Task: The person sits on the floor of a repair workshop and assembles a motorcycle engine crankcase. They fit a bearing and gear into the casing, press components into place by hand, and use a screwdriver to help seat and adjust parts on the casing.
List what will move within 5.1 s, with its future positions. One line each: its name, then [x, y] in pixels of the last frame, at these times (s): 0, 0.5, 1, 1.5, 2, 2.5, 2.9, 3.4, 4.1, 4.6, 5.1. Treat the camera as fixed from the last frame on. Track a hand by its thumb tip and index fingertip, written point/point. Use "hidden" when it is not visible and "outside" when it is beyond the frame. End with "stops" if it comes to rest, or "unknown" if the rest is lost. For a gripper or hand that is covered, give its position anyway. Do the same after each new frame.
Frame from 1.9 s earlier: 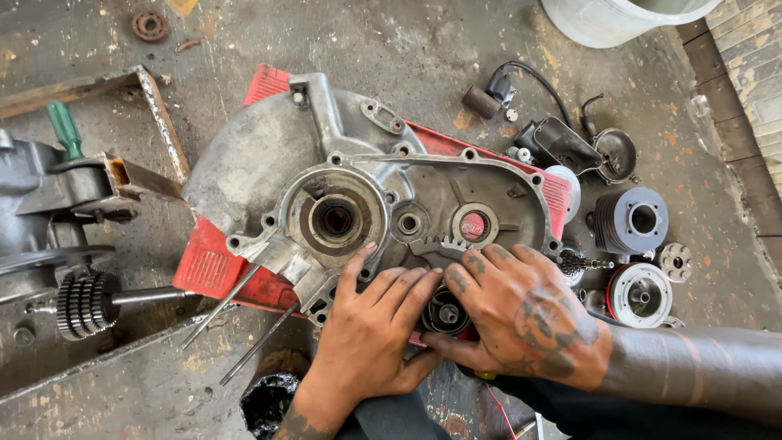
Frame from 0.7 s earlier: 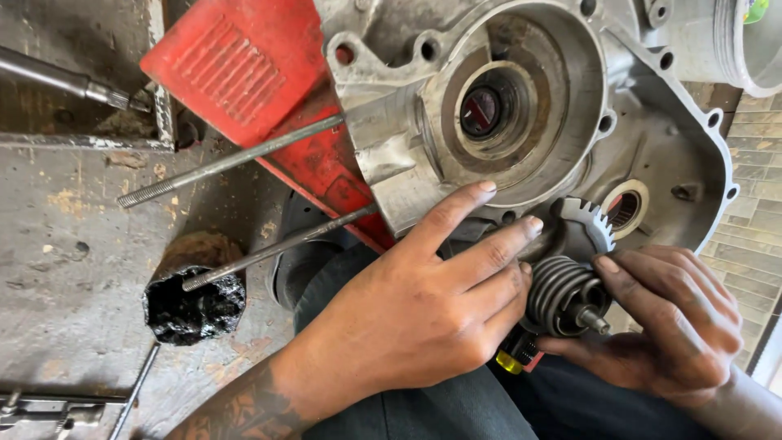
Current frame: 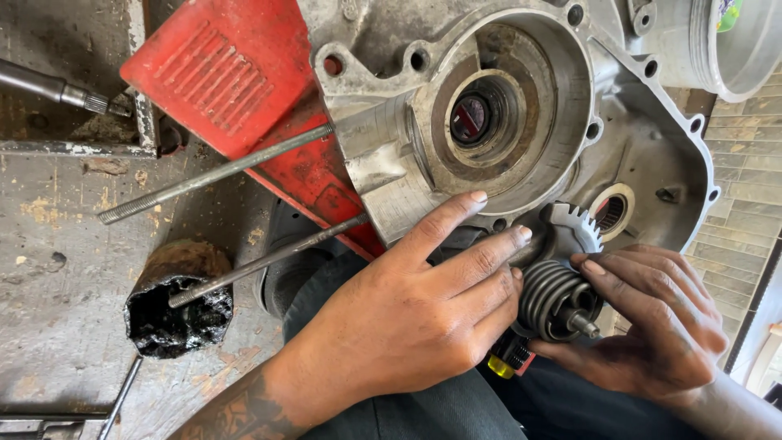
silver aluminium crankcase half: [507, 120] [493, 128] [483, 135] [482, 139] [479, 144] [484, 151] [498, 149] [517, 141] [540, 145] [543, 142] [552, 143]
left hand: [502, 307]/[515, 277] [505, 297]/[513, 272] [500, 304]/[511, 275] [504, 296]/[513, 273] [504, 302]/[519, 274] [498, 301]/[517, 276] [517, 320]/[544, 279] [515, 312]/[547, 302] [518, 310]/[535, 309] [507, 303]/[532, 293] [519, 304]/[542, 303]
right hand: [530, 339]/[589, 269] [542, 331]/[595, 270] [560, 342]/[583, 274] [564, 344]/[587, 274] [571, 345]/[586, 284] [569, 338]/[579, 283] [580, 341]/[585, 288] [572, 341]/[587, 279] [568, 330]/[603, 264] [562, 332]/[597, 256] [571, 339]/[611, 259]

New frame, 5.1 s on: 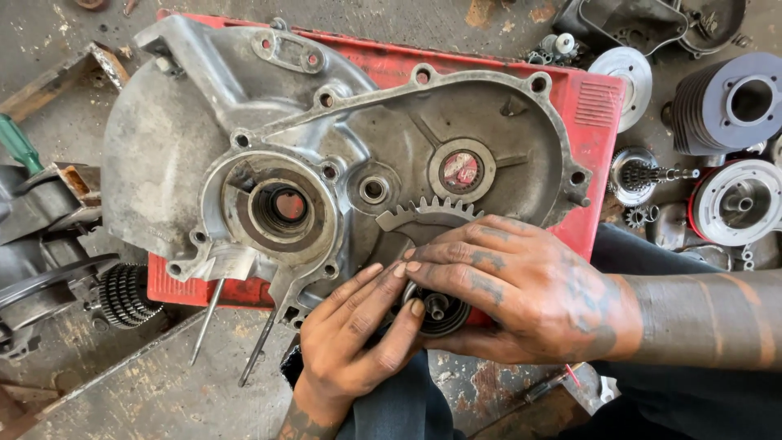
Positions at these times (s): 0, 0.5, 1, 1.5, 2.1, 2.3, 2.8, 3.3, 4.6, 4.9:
silver aluminium crankcase half: [332, 174] [326, 176] [323, 179] [328, 183] [331, 193] [329, 192] [333, 189] [335, 192] [274, 218] [273, 221]
kickstart sector gear with coil spring: [433, 269] [429, 268] [426, 265] [435, 267] [437, 279] [439, 279] [440, 273] [431, 274] [408, 293] [392, 294]
left hand: [421, 310]/[420, 310] [418, 305]/[416, 307] [421, 313]/[413, 303] [376, 366]/[381, 275] [429, 361]/[408, 302] [425, 339]/[404, 282] [419, 327]/[408, 298] [404, 320]/[400, 290] [361, 376]/[344, 311] [360, 357]/[338, 321]
right hand: [435, 346]/[411, 266] [431, 337]/[404, 269] [400, 351]/[446, 266] [415, 325]/[452, 268] [438, 337]/[449, 279] [438, 339]/[443, 276] [445, 329]/[446, 276] [434, 326]/[427, 274] [453, 344]/[418, 266] [448, 349]/[394, 256]

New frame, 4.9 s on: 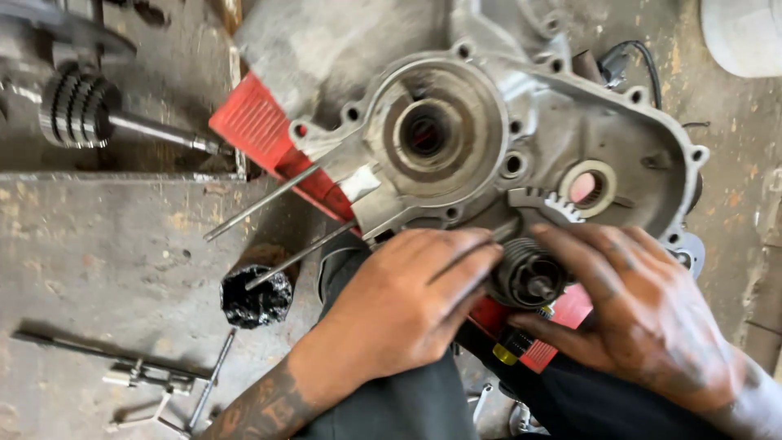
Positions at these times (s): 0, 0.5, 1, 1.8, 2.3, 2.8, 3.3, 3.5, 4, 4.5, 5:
silver aluminium crankcase half: [452, 132] [456, 136] [456, 141] [488, 139] [497, 134] [494, 135] [507, 133] [518, 133] [515, 133] [513, 126] [484, 124]
kickstart sector gear with coil spring: [534, 251] [541, 253] [540, 257] [547, 259] [546, 255] [537, 259] [553, 247] [556, 248] [550, 249] [550, 241] [532, 227]
left hand: [479, 290]/[496, 247] [494, 282]/[531, 229] [516, 324]/[552, 231] [520, 311]/[568, 246] [538, 312]/[562, 243] [495, 292]/[536, 265] [540, 289]/[551, 269] [554, 294]/[568, 253] [476, 286]/[552, 259] [513, 276]/[536, 261] [492, 272]/[521, 251]
right hand: [523, 322]/[543, 221] [518, 308]/[558, 245] [536, 312]/[553, 245] [562, 324]/[584, 253] [498, 327]/[571, 248] [476, 279]/[562, 267] [494, 241]/[552, 257] [506, 238]/[556, 254] [536, 246]/[569, 254] [515, 241]/[556, 242] [489, 242]/[547, 230]

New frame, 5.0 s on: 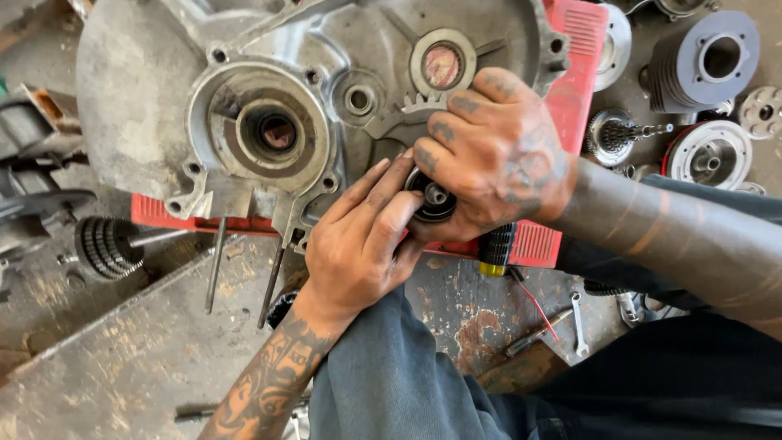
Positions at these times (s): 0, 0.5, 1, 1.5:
silver aluminium crankcase half: [312, 100] [293, 114] [288, 133] [294, 147]
kickstart sector gear with coil spring: [425, 161] [404, 158] [394, 165] [394, 164]
left hand: [420, 220]/[417, 193] [416, 216]/[400, 190] [399, 207]/[389, 211] [394, 194]/[393, 216]
right hand: [397, 197]/[439, 156] [387, 200]/[418, 151] [389, 205]/[410, 152] [378, 129]/[409, 146]

